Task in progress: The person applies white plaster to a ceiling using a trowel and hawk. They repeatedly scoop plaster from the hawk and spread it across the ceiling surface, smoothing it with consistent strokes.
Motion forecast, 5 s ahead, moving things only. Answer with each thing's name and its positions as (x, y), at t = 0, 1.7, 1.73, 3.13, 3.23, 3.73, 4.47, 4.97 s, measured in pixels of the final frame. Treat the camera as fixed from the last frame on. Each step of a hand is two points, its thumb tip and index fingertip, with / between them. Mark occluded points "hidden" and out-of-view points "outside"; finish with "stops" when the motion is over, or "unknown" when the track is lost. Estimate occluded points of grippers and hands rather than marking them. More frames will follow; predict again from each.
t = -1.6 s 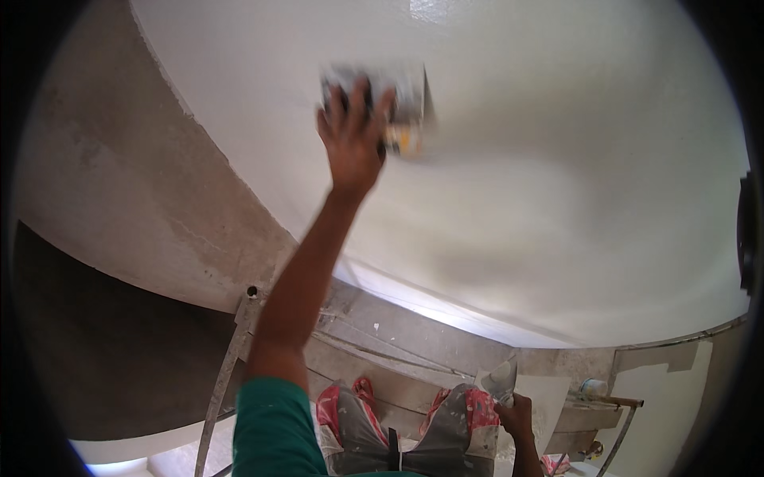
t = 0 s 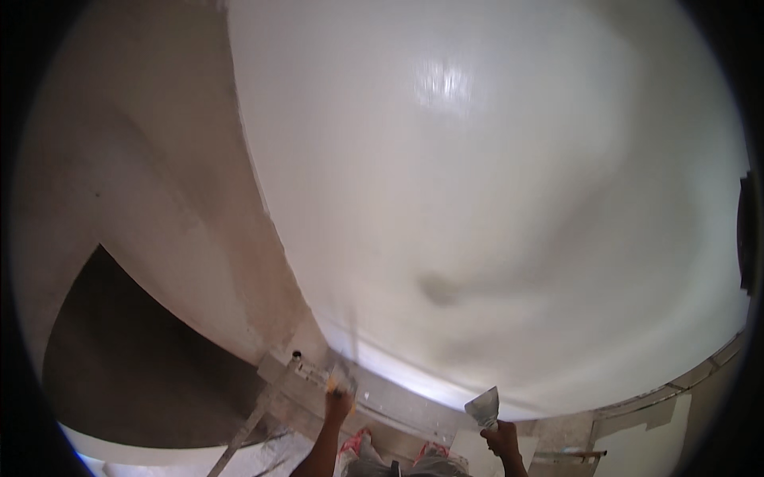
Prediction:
wide plaster scraper with orange and black handle: (341, 379) outside outside (311, 72) (291, 49) outside outside (292, 56)
triangular metal putty knife: (485, 410) (490, 450) (487, 450) (444, 418) (442, 425) (438, 419) (434, 408) (447, 414)
left hand: (347, 391)/(347, 389) outside outside (301, 84)/(321, 55) (285, 62)/(303, 28) outside outside (288, 67)/(303, 36)
right hand: (483, 431)/(486, 432) (467, 462)/(475, 465) (462, 462)/(470, 466) (427, 424)/(425, 428) (426, 430)/(426, 433) (420, 427)/(422, 431) (418, 421)/(419, 424) (431, 428)/(433, 426)

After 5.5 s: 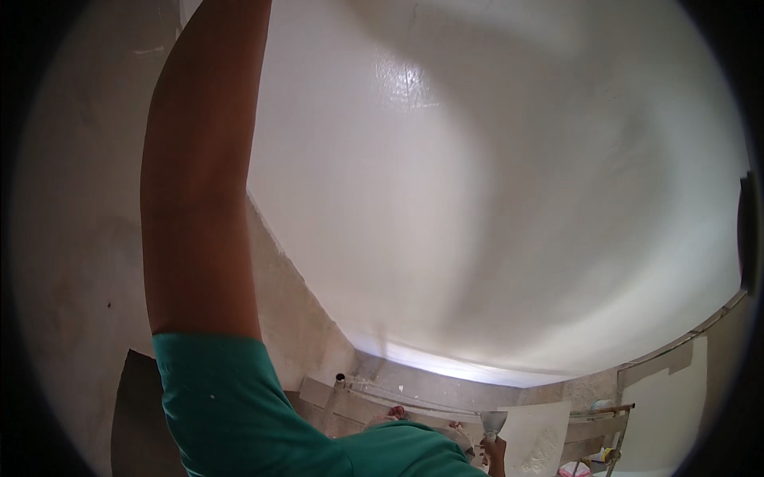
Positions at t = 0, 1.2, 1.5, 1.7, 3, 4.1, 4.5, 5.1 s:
wide plaster scraper with orange and black handle: hidden hidden hidden (366, 133) hidden (388, 340) (394, 360) hidden
triangular metal putty knife: (492, 425) (483, 428) (490, 428) (495, 427) (491, 425) (429, 346) (438, 352) (471, 407)
right hand: (484, 440)/(484, 441) (475, 445)/(476, 443) (482, 446)/(483, 445) (489, 443)/(490, 442) (488, 441)/(489, 439) (434, 362)/(436, 358) (441, 371)/(445, 365) (463, 431)/(462, 425)

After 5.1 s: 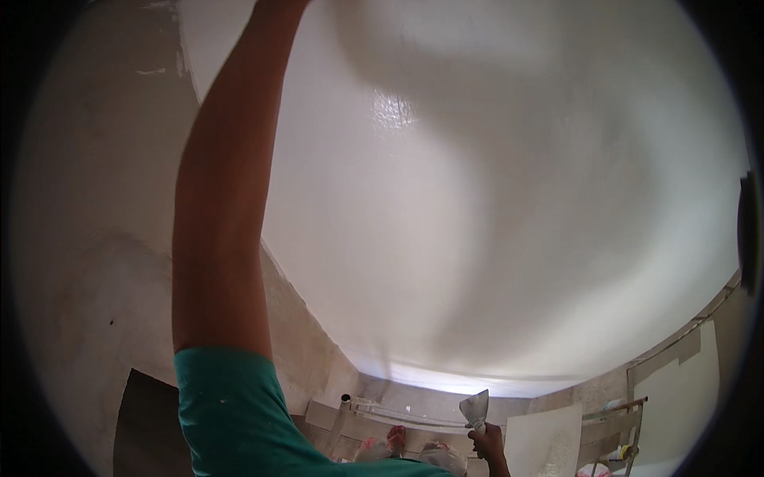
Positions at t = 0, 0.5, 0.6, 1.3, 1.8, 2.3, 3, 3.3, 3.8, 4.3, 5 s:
wide plaster scraper with orange and black handle: hidden hidden hidden (397, 312) (376, 388) (351, 390) (328, 377) (323, 428) (387, 393) (415, 408) (463, 381)
triangular metal putty knife: (475, 410) (480, 398) (476, 398) (471, 403) (454, 400) (400, 389) (415, 353) (482, 396) (536, 440) (541, 449) (535, 456)
left hand: outside (346, 148)/(361, 121) (355, 201)/(369, 180) (397, 320)/(404, 310) (380, 393)/(376, 388) (357, 406)/(350, 394) (330, 395)/(328, 377) (326, 424)/(323, 421) (387, 395)/(380, 395) (416, 412)/(409, 411) (465, 386)/(452, 385)
right hand: (469, 434)/(468, 428) (475, 414)/(477, 414) (473, 414)/(475, 414) (467, 414)/(469, 415) (455, 411)/(457, 410) (408, 407)/(413, 401) (415, 382)/(420, 382) (469, 414)/(474, 419) (523, 449)/(524, 450) (534, 457)/(535, 456) (531, 462)/(532, 464)

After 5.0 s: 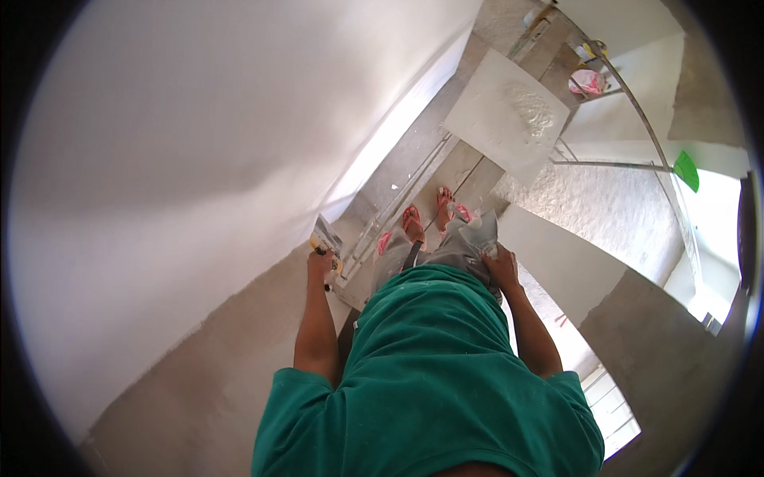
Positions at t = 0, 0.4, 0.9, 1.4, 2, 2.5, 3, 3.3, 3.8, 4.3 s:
wide plaster scraper with orange and black handle: (326, 242) (411, 202) (477, 164) (539, 96) (526, 89) (521, 95) (516, 100) (515, 99) (516, 106) (527, 96)
triangular metal putty knife: (482, 236) (514, 256) (564, 213) (571, 201) (564, 163) (547, 144) stops
left hand: (330, 248)/(325, 255) (405, 206)/(411, 213) (477, 165)/(473, 173) (538, 99)/(533, 101) (521, 87)/(525, 87) (519, 93)/(521, 95) (515, 96)/(517, 97) (515, 101)/(520, 100) (514, 102)/(516, 103) (523, 98)/(526, 98)
right hand: (482, 254)/(489, 246) (508, 273)/(512, 268) (562, 228)/(562, 227) (567, 201)/(566, 204) (558, 161)/(559, 163) (543, 146)/(541, 149) (542, 150)/(540, 152) stops

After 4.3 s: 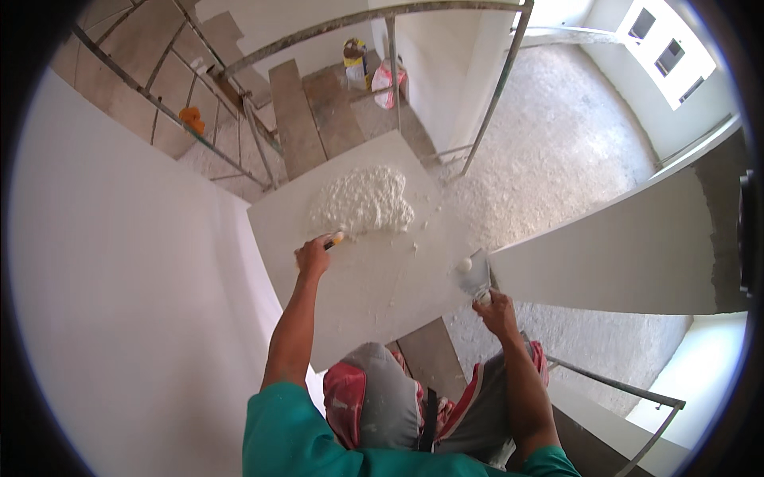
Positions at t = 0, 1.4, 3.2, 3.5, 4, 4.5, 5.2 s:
wide plaster scraper with orange and black handle: (327, 241) (338, 252) (357, 279) (331, 247) (362, 289) (332, 272) (328, 265)
triangular metal putty knife: (475, 275) (469, 279) (473, 278) (469, 276) (469, 279) (467, 277) (430, 275)
left hand: (327, 255)/(332, 244) (329, 258)/(333, 252) (353, 284)/(356, 279) (326, 255)/(327, 251) (356, 293)/(361, 280) (329, 278)/(331, 273) (325, 278)/(318, 260)
right hand: (474, 305)/(479, 299) (474, 304)/(478, 300) (477, 302)/(482, 300) (474, 300)/(478, 298) (473, 302)/(477, 299) (474, 301)/(477, 299) (438, 299)/(442, 295)

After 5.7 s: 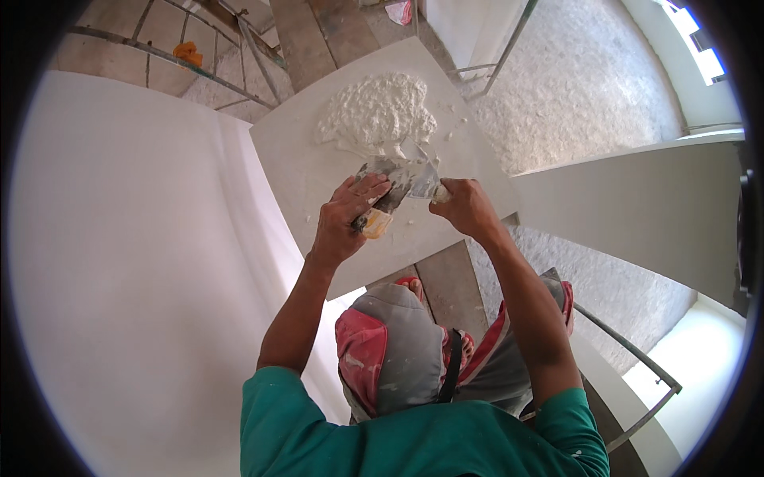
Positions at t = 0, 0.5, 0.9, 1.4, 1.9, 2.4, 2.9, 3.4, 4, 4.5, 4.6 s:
wide plaster scraper with orange and black handle: (380, 196) (370, 161) (376, 180) (366, 181) (314, 184) (78, 234) hidden hidden hidden hidden hidden
triangular metal putty knife: (420, 181) (477, 165) (491, 173) (425, 164) (402, 104) (200, 72) hidden hidden hidden hidden hidden
left hand: (373, 210)/(383, 185) (360, 168)/(367, 157) (375, 195)/(379, 191) (367, 199)/(367, 171) (304, 195)/(304, 182) (68, 288)/(81, 229) unknown
right hand: (434, 205)/(437, 194) (485, 199)/(491, 192) (495, 206)/(499, 198) (440, 198)/(444, 186) (419, 156)/(425, 136) (282, 62)/(224, 22) unknown

